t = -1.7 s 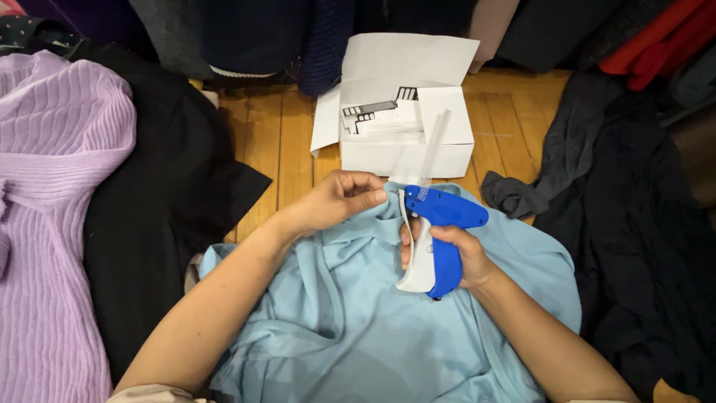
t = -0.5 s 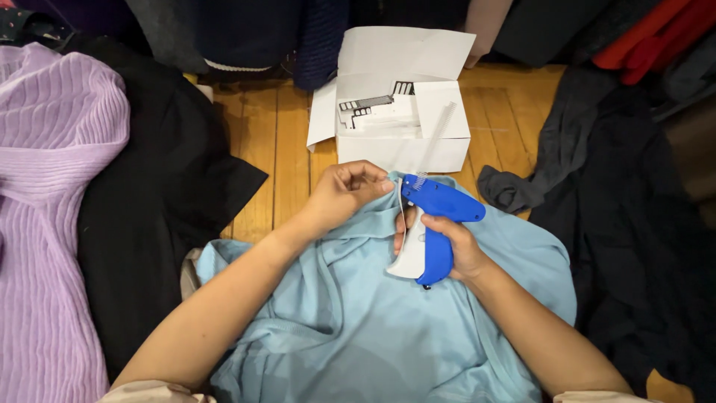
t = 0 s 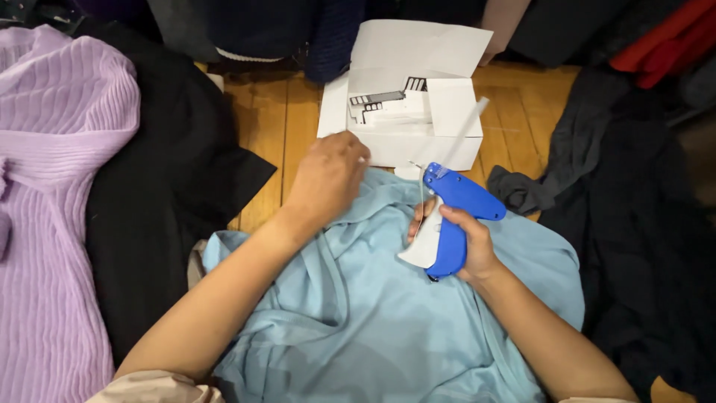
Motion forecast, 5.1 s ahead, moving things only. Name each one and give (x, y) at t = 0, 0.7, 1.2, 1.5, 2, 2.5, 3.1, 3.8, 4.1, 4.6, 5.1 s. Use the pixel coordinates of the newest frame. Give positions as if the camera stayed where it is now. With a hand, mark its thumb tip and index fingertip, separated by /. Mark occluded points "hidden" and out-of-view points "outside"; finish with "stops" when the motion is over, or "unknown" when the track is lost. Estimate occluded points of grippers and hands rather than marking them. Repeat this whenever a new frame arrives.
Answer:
blue and white tagging gun: (452, 215) (442, 221) (443, 219) (444, 219) (441, 222) (442, 220) (440, 223) (442, 222) (442, 219) (446, 218) (441, 220)
black and white striped hang tag: (423, 201) (405, 206) (406, 203) (408, 200) (405, 209) (405, 205) (403, 209) (400, 212) (398, 209) (401, 206) (392, 207)
left hand: (362, 161)/(366, 161) (377, 176)/(379, 167) (385, 176)/(386, 165) (397, 181)/(398, 176) (401, 187)/(399, 188) (395, 182)/(392, 175) (389, 200)/(399, 187) (409, 184)/(406, 173) (407, 185)/(405, 175) (405, 184)/(405, 160) (390, 175)/(389, 173)
right hand: (443, 205)/(426, 213) (418, 216)/(403, 221) (409, 209)/(401, 216) (413, 212)/(403, 214) (414, 211)/(407, 220) (420, 213)/(409, 214) (414, 217)/(407, 216) (433, 216)/(412, 225) (428, 213)/(409, 229) (429, 209)/(421, 230) (418, 211)/(405, 227)

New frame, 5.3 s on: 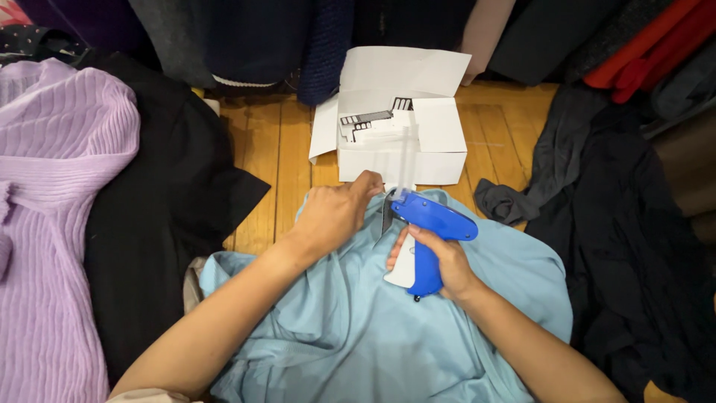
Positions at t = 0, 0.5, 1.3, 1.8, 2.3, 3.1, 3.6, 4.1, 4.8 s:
blue and white tagging gun: (426, 234) (438, 235) (396, 143) (377, 120) stops
light blue long-sleeved top: (387, 311) (388, 307) (365, 319) (371, 309) (393, 302) (397, 288) (374, 306) (370, 307) (379, 312)
black and white striped hang tag: (386, 216) (383, 222) (378, 232) (378, 232) (378, 232) (364, 197) (345, 222) (347, 222) hidden
left hand: (377, 192)/(373, 190) (361, 188)/(363, 188) (379, 181)/(371, 137) (348, 175)/(347, 172) (345, 223)/(333, 205) (313, 171)/(310, 161) (332, 147)/(342, 156) (341, 168)/(350, 143) (355, 155)/(361, 133)
right hand: (405, 228)/(394, 243) (417, 221)/(403, 237) (432, 159)/(421, 112) (406, 134)/(408, 95) (486, 231)/(498, 207) (511, 207)/(510, 201) (328, 184)/(334, 176) (354, 172)/(354, 177) (350, 181)/(353, 164)

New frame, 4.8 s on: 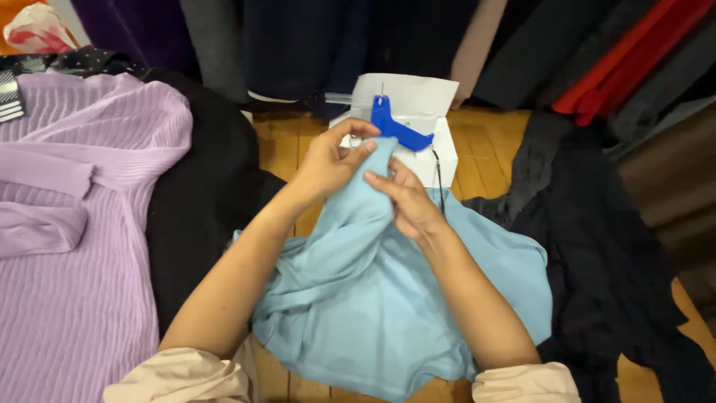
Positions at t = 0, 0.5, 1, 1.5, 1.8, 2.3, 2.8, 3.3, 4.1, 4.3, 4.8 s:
light blue long-sleeved top: (392, 280) (415, 244) (373, 262) (382, 256) (354, 250) (323, 275) (283, 256) (297, 251) (311, 269) (358, 284) (395, 273)
left hand: (374, 149)/(378, 131) (323, 225)/(308, 222) (223, 208)/(187, 222) (223, 246)/(168, 254) (50, 187)/(42, 203) (82, 184)/(87, 178) (14, 267)/outside outside (195, 214)/(167, 149) (205, 217)/(208, 168) (282, 271)/(283, 241)
right hand: (369, 170)/(369, 159) (449, 135)/(454, 124) (416, 146)/(426, 136) (467, 132)/(472, 117) (441, 139)/(448, 125) (261, 205)/(257, 168) (227, 81)/(237, 76) (179, 172)/(167, 144) (277, 85)/(271, 48) (471, 76)/(453, 66) (518, 232)/(514, 231)

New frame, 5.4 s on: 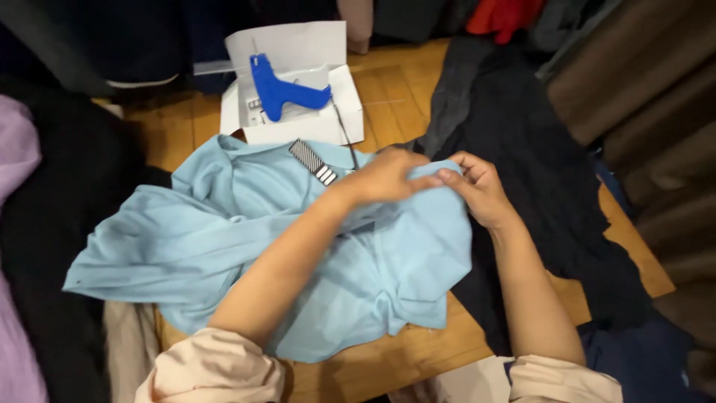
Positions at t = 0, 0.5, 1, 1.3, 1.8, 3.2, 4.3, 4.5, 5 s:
light blue long-sleeved top: (313, 257) (283, 225) (297, 216) (360, 210) (368, 238) (332, 233) (320, 254) (310, 268) (55, 341)
black and white striped hang tag: (313, 162) (313, 162) (313, 162) (313, 162) (313, 162) (313, 162) (304, 162) (290, 179) hidden
left hand: (439, 182)/(429, 175) (262, 111)/(258, 129) (216, 103)/(225, 113) (361, 99)/(344, 117) (408, 141)/(407, 129) (224, 211)/(200, 202) (254, 234)/(234, 232) (220, 237)/(225, 217) outside
right hand: (438, 174)/(440, 170) (393, 222)/(391, 221) (561, 191)/(554, 171) (696, 211)/(678, 196) (708, 194)/(702, 232) (425, 178)/(445, 167) (362, 219)/(376, 199) (371, 227)/(379, 201) (213, 242)/(218, 184)

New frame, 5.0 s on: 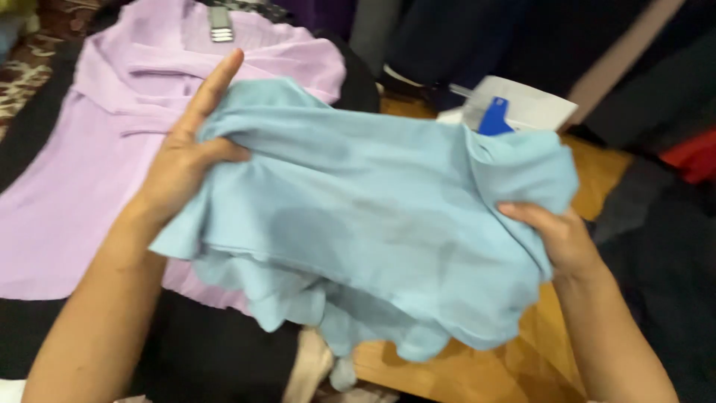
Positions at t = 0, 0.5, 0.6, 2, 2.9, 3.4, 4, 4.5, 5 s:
light blue long-sleeved top: (375, 218) (200, 82) (217, 105) (187, 87) (199, 86) (223, 99) (218, 95) (201, 102) (201, 140)
black and white striped hang tag: hidden hidden hidden hidden (218, 5) (218, 5) (218, 5) (205, 13) (198, 25)
left hand: (245, 158)/(239, 63) outside (82, 27)/outside (266, 35)/(266, 43) (297, 48)/(319, 50) (226, 133)/(234, 115) (117, 157)/(107, 124) (8, 188)/(5, 155) outside
right hand: (502, 211)/(504, 173) (314, 29)/(327, 15) (308, 42)/(329, 38) (276, 53)/(279, 34) (311, 52)/(330, 52) (351, 71)/(360, 52) (272, 164)/(243, 149) (285, 183)/(279, 183) (254, 231)/(257, 214)

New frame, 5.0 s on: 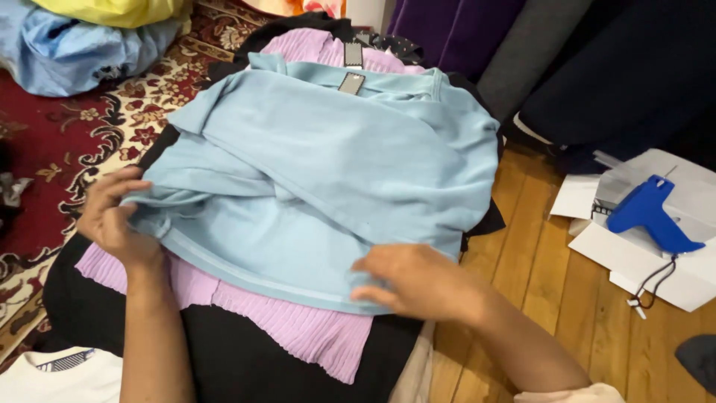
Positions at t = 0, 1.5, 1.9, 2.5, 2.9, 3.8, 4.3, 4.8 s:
light blue long-sleeved top: (319, 185) (346, 193) (347, 182) (336, 166) (326, 164) (345, 160) (340, 161) (322, 154)
black and white striped hang tag: (351, 83) (344, 94) (350, 81) (379, 51) stops
left hand: (131, 208)/(146, 186) (291, 82)/(255, 65) (268, 10)/(262, 8) (223, 63)/(230, 55) (267, 142)/(253, 99) (236, 89)/(250, 74) (251, 114)/(258, 68) (30, 71)/outside
right hand: (356, 298)/(357, 271) (447, 110)/(453, 98) (467, 69)/(473, 74) (376, 106)/(369, 83) (363, 83)/(360, 57) (368, 183)/(371, 179) (318, 103)/(320, 102) (247, 151)/(234, 132)

